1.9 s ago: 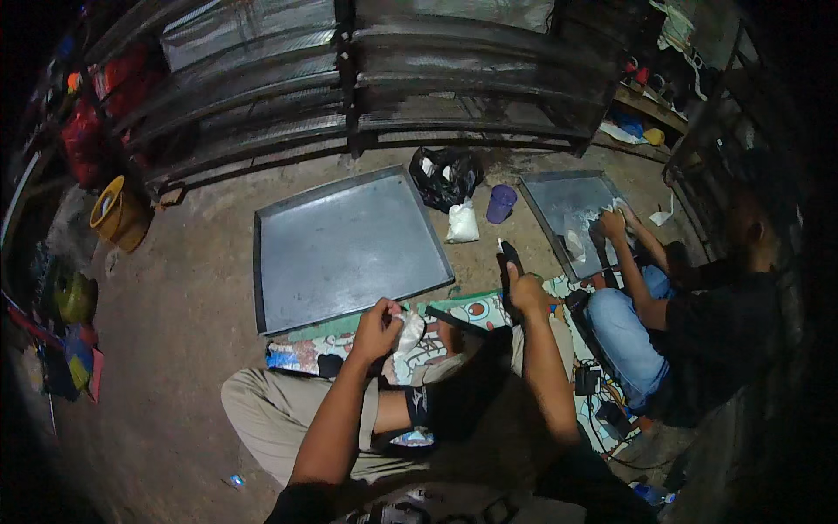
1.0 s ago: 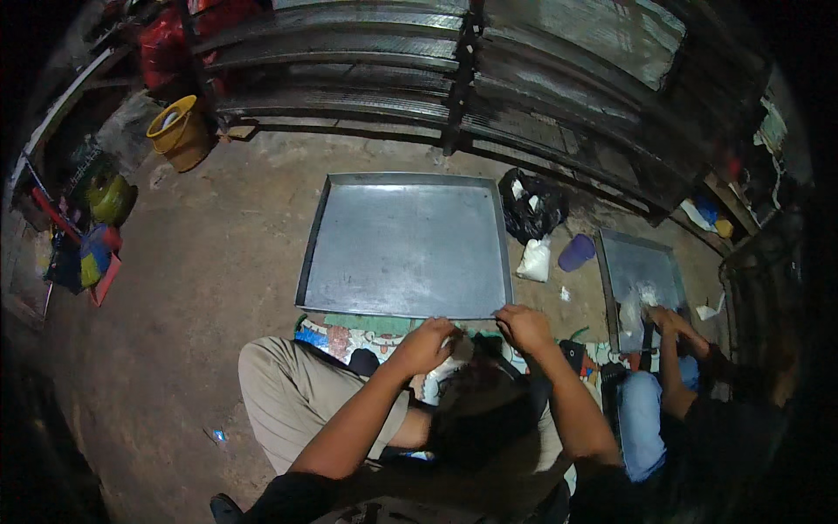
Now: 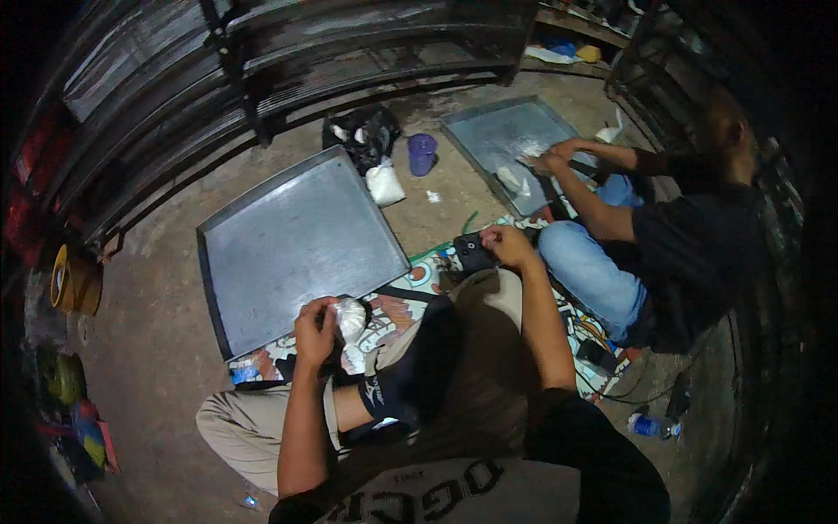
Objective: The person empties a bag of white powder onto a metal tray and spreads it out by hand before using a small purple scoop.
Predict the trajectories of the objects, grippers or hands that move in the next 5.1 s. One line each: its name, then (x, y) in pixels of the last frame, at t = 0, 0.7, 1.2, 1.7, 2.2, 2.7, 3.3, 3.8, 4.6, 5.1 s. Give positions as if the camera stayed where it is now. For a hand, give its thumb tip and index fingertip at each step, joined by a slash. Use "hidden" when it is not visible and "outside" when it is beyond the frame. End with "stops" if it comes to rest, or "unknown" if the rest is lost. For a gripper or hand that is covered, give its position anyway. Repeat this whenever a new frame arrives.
black smartphone: hidden (516, 288) (516, 288) (516, 288) (520, 292) (522, 295) (570, 318) stops
right hand: (484, 242)/(484, 237) (512, 294)/(521, 290) (509, 297)/(524, 291) (512, 304)/(523, 295) (520, 307)/(527, 301) (514, 306)/(529, 296) (568, 308)/(565, 292) (571, 313)/(550, 304) (578, 313)/(543, 289) (569, 314)/(544, 295)

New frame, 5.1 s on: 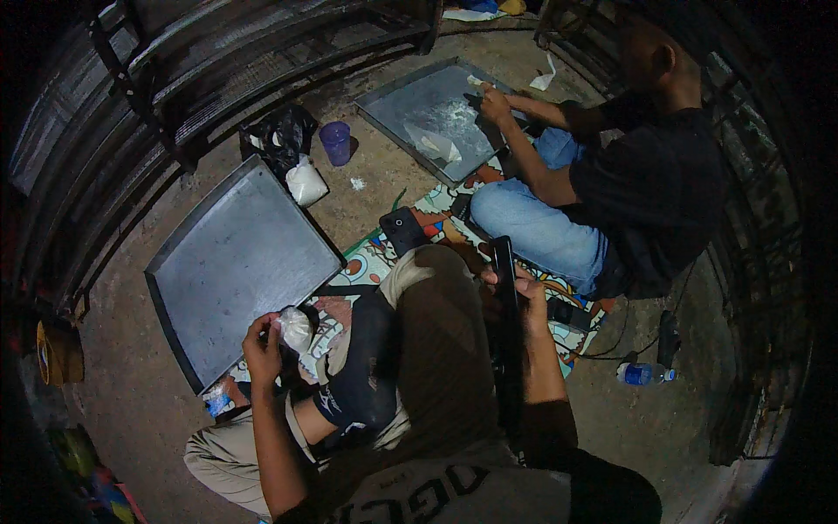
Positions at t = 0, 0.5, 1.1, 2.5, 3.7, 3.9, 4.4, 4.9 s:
small clear bag of white powder: (296, 329) (296, 328) (296, 329) (300, 326) (295, 329) (290, 324) (249, 308) (257, 311)
black smartphone: (507, 288) (503, 287) (500, 285) (493, 267) hidden hidden hidden hidden
left hand: (276, 323)/(276, 318) (276, 324)/(275, 318) (276, 324)/(275, 317) (282, 325)/(279, 318) (280, 322)/(279, 314) (269, 315)/(272, 308) (234, 296)/(234, 290) (239, 300)/(236, 299)
right hand: (518, 281)/(489, 263) (514, 283)/(490, 271) (508, 285)/(489, 266) (485, 286)/(503, 249) (486, 241)/(496, 233) (322, 289)/(316, 277) (248, 297)/(242, 289) (254, 296)/(250, 283)

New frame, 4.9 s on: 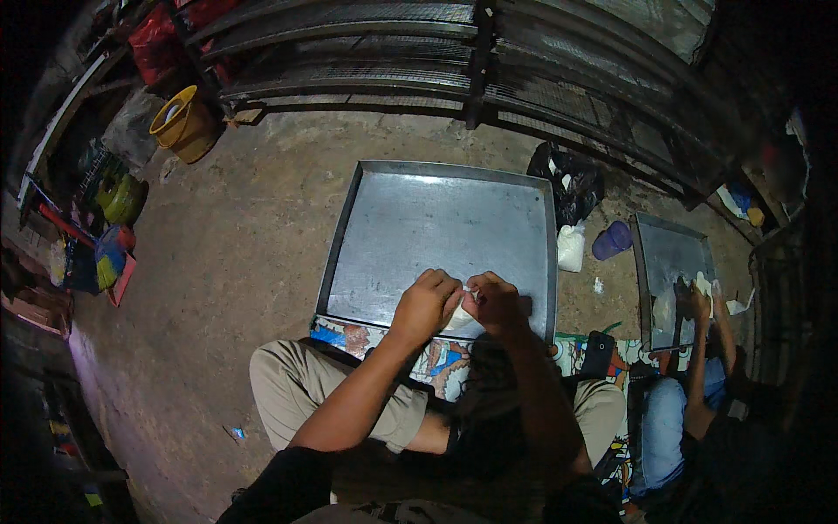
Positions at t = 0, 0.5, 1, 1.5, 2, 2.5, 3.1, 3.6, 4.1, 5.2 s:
right hand: (464, 297)/(472, 286) (469, 300)/(474, 288) (468, 300)/(469, 291) (472, 311)/(471, 300) (475, 298)/(479, 295) (468, 305)/(469, 298) (468, 310)/(469, 304) (463, 307)/(468, 301) (463, 309)/(466, 300) (465, 308)/(477, 291)

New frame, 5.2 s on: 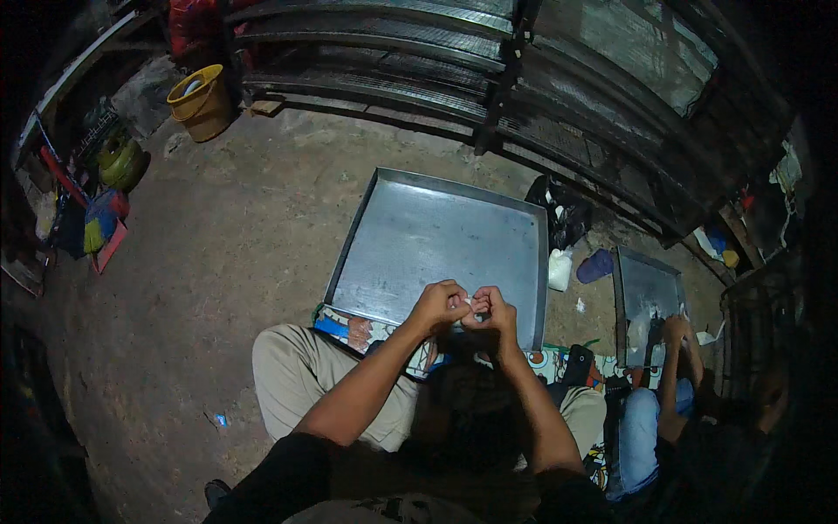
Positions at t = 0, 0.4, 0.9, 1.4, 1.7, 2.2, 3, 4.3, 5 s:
small clear bag of white powder: (465, 322) (462, 319) (483, 325) (477, 323) (469, 316) (462, 318) (453, 320) (455, 320) (450, 324)
left hand: (466, 305)/(463, 297) (457, 293)/(464, 297) (481, 307)/(483, 299) (478, 309)/(480, 304) (469, 297)/(469, 296) (461, 297)/(460, 296) (458, 292)/(455, 292) (463, 302)/(465, 301) (463, 301)/(461, 297)
right hand: (465, 311)/(477, 296) (487, 301)/(490, 296) (495, 302)/(507, 307) (487, 312)/(490, 303) (478, 306)/(481, 299) (469, 308)/(473, 303) (464, 304)/(468, 302) (475, 303)/(476, 300) (468, 308)/(475, 301)

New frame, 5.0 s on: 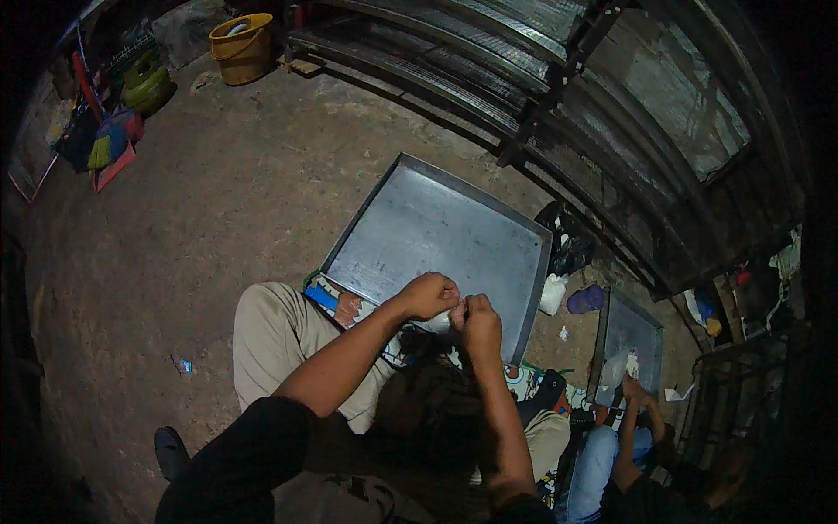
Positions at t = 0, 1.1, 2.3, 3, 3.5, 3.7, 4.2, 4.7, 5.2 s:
small clear bag of white powder: (439, 321) (448, 319) (454, 311) (454, 309) (458, 311) (464, 313) (471, 314) (482, 309) (495, 286)
left hand: (457, 301)/(455, 297) (452, 305)/(449, 301) (465, 293)/(456, 288) (460, 292)/(461, 283) (464, 291)/(463, 286) (468, 291)/(465, 286) (466, 334)/(478, 308) (487, 330)/(486, 299) (496, 306)/(501, 276)
right hand: (459, 309)/(467, 304) (473, 307)/(477, 300) (469, 295)/(476, 297) (466, 295)/(469, 292) (477, 291)/(479, 290) (481, 289)/(482, 292) (494, 288)/(494, 284) (584, 285)/(570, 274) (485, 296)/(494, 275)

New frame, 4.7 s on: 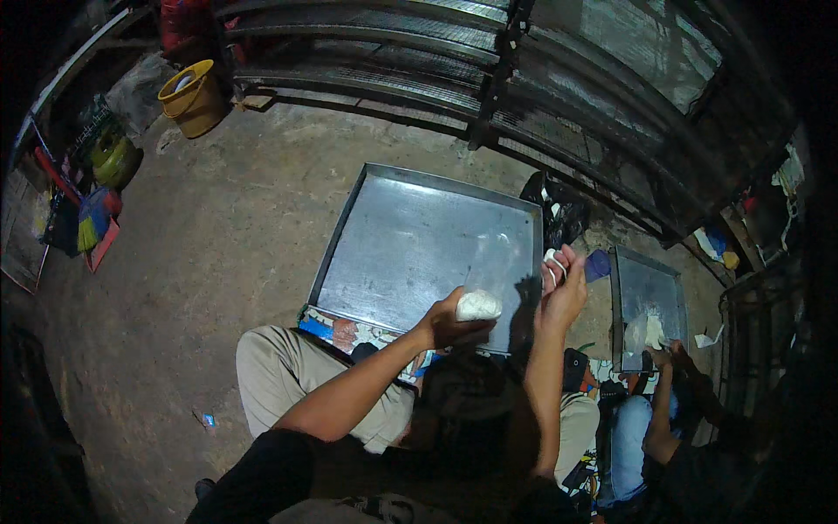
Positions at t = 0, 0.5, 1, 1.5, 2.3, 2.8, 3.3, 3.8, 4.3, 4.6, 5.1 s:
small clear bag of white powder: (478, 305) (484, 279) (483, 296) (484, 298) (483, 298) (487, 294) (484, 290) (485, 295) (480, 292) stops
left hand: (487, 326)/(480, 294) (490, 301)/(489, 268) (464, 273)/(480, 268) (465, 274)/(476, 272) (457, 267)/(462, 277) (463, 291)/(465, 268) (470, 276)/(470, 261) (458, 268)/(465, 268) (447, 257)/(452, 257) (443, 255)/(448, 253) (452, 262)/(463, 254)
right hand: (579, 257)/(563, 248) (476, 293)/(482, 267) (488, 304)/(489, 310) (474, 313)/(479, 291) (475, 300)/(483, 298) (478, 292)/(480, 292) (478, 287)/(478, 276) (486, 278)/(479, 279) (482, 279)/(475, 279) (483, 278)/(477, 275) (465, 297)/(470, 289)

